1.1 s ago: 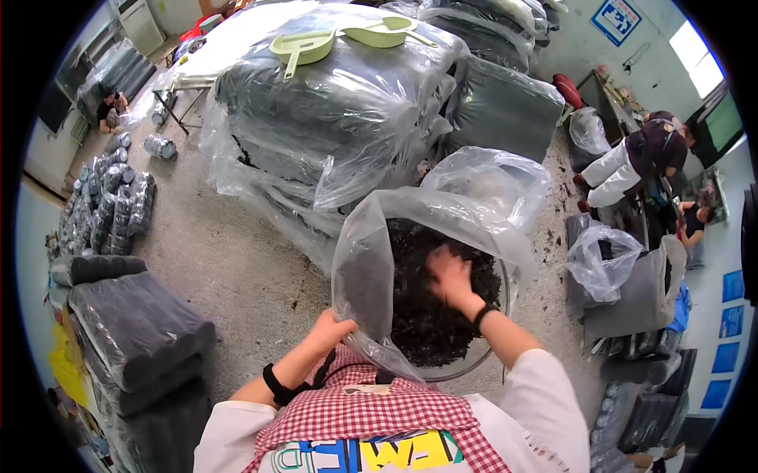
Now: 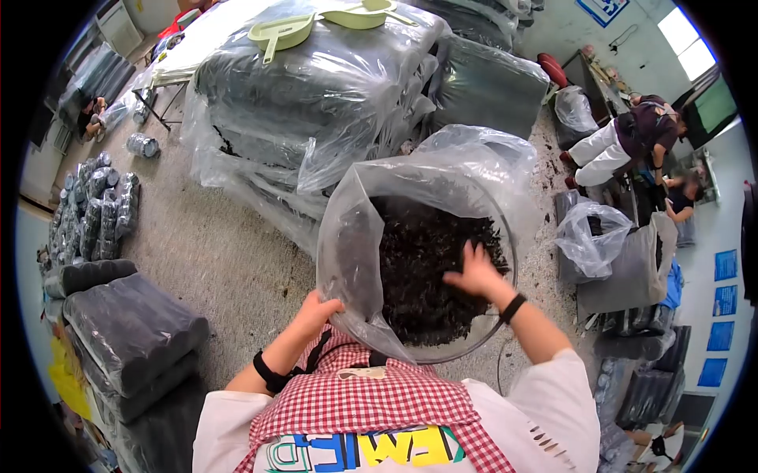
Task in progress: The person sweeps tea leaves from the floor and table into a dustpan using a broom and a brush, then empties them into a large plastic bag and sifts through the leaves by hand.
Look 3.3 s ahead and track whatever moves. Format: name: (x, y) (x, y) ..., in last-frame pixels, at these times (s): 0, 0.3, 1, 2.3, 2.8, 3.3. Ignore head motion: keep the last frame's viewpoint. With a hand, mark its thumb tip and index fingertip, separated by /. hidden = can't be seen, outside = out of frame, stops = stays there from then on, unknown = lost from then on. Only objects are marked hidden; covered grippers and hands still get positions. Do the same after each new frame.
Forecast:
round metal sieve with dark tea leaves: (422, 265) (415, 268) (411, 280) (413, 278) (405, 273) (410, 261)
right hand: (448, 279)/(471, 242) (406, 258)/(393, 235) (448, 245)/(454, 212) (443, 307)/(443, 301) (514, 258)/(512, 259) (380, 325)/(377, 299)

